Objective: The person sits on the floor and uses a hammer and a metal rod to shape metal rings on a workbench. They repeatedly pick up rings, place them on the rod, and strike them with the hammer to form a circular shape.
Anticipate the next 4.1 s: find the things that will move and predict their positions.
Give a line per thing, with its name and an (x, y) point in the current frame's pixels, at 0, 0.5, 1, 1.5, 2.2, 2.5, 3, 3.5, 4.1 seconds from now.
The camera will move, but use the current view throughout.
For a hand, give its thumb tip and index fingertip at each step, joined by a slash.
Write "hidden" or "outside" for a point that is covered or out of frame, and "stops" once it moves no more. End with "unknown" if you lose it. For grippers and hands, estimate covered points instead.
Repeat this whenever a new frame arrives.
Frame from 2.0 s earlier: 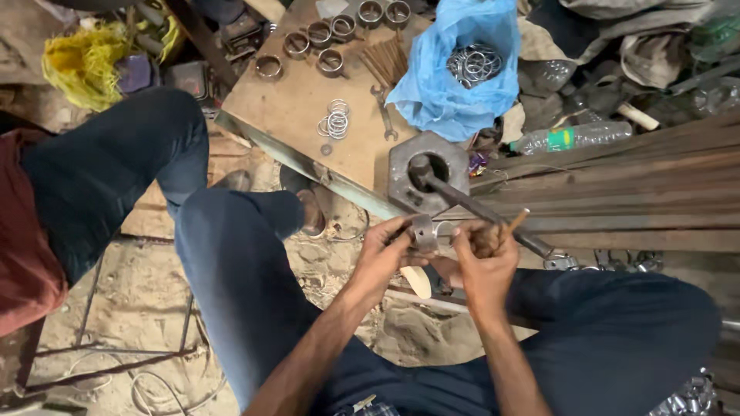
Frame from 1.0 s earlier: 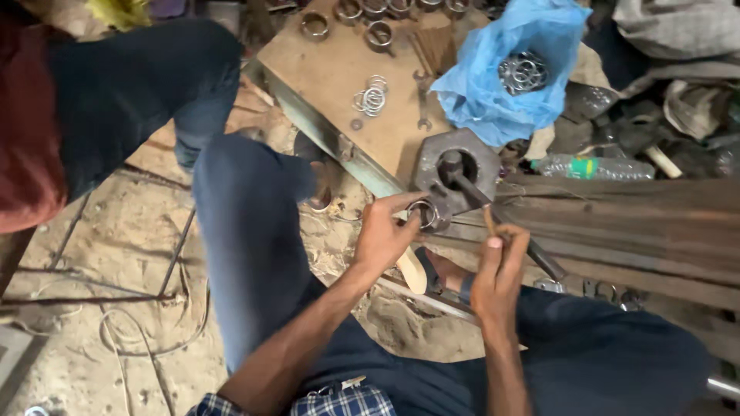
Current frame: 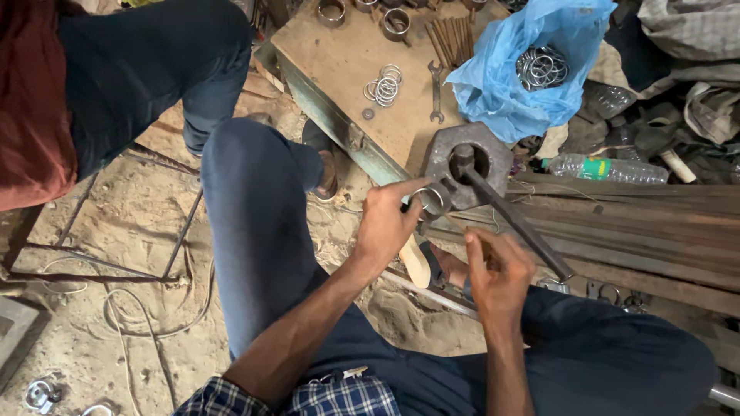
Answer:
short wide steel sleeve: (431, 201) (439, 210) (444, 218) (442, 207) (455, 202) (461, 237) (462, 251) (454, 232) (455, 236)
thin rusty metal rod: (486, 251) (472, 240) (465, 241) (466, 229) (473, 217) (481, 250) (479, 267) (474, 245) (476, 252)
small shiny wire ring: (425, 201) (430, 209) hidden hidden (385, 213) (385, 213) (378, 215) (376, 197) (399, 165)
left hand: (421, 198)/(430, 179) (426, 211)/(434, 184) (431, 221)/(443, 196) (429, 208)/(435, 191) (387, 212)/(384, 202) (388, 211)/(386, 201) (389, 202)/(387, 196) (379, 197)/(373, 192) (396, 171)/(394, 168)
right hand: (469, 236)/(473, 230) (467, 237)/(469, 230) (457, 238)/(465, 234) (472, 234)/(469, 227) (490, 231)/(482, 223) (497, 254)/(494, 251) (494, 268)/(491, 266) (489, 256)/(484, 249) (495, 260)/(488, 253)

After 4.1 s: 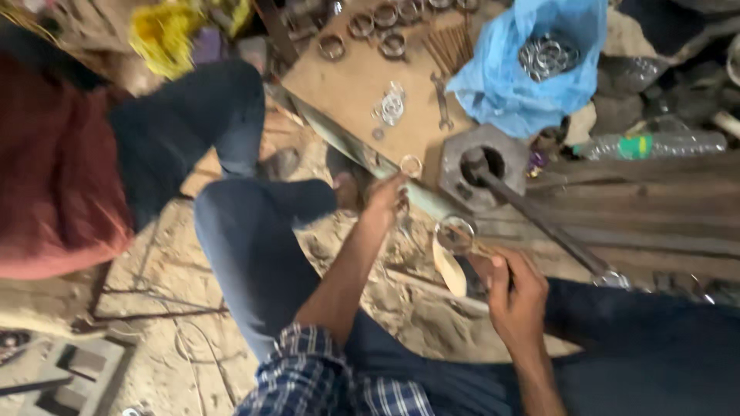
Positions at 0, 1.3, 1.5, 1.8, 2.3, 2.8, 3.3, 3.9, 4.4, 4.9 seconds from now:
short wide steel sleeve: (454, 235) (468, 231) (466, 227) (458, 222) (453, 228) (453, 231) (452, 230) (462, 225) stops
small shiny wire ring: (410, 168) (424, 174) (424, 214) (435, 216) (429, 218) (433, 217) (434, 221) (455, 232) (458, 228) (449, 224)
left hand: (404, 174)/(403, 171) (415, 185)/(411, 185) (424, 224)/(420, 225) (436, 222)/(437, 228) (434, 221)/(434, 222) (433, 219)/(436, 210) (431, 219)/(429, 213) (453, 241)/(456, 232) (455, 238)/(458, 228) (452, 238)/(451, 227)

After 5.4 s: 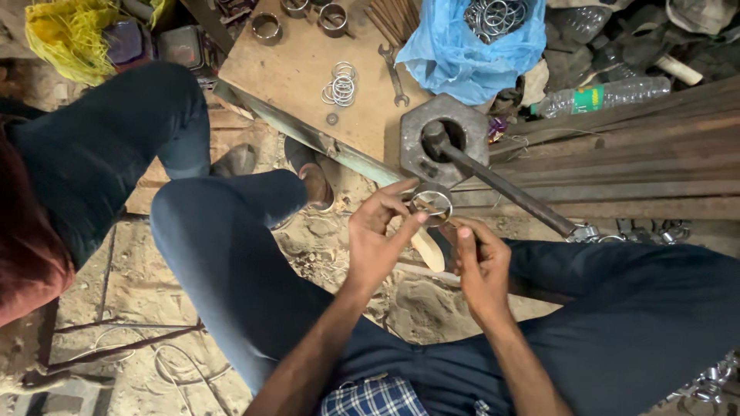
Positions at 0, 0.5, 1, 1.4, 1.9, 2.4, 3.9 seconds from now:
thin rusty metal rod: (447, 221) (444, 216) (445, 218) (444, 218) (433, 214) stops
left hand: (421, 215)/(410, 208) (415, 214)/(411, 192) (418, 214)/(413, 193) (418, 211)/(416, 195) (413, 209)/(407, 187) (414, 211)/(405, 184) (437, 229)/(407, 179)
right hand: (461, 229)/(447, 223) (460, 227)/(454, 215) (463, 226)/(456, 216) (463, 228)/(458, 218) (456, 227)/(459, 211) (454, 228)/(450, 219) (452, 229)/(450, 221)

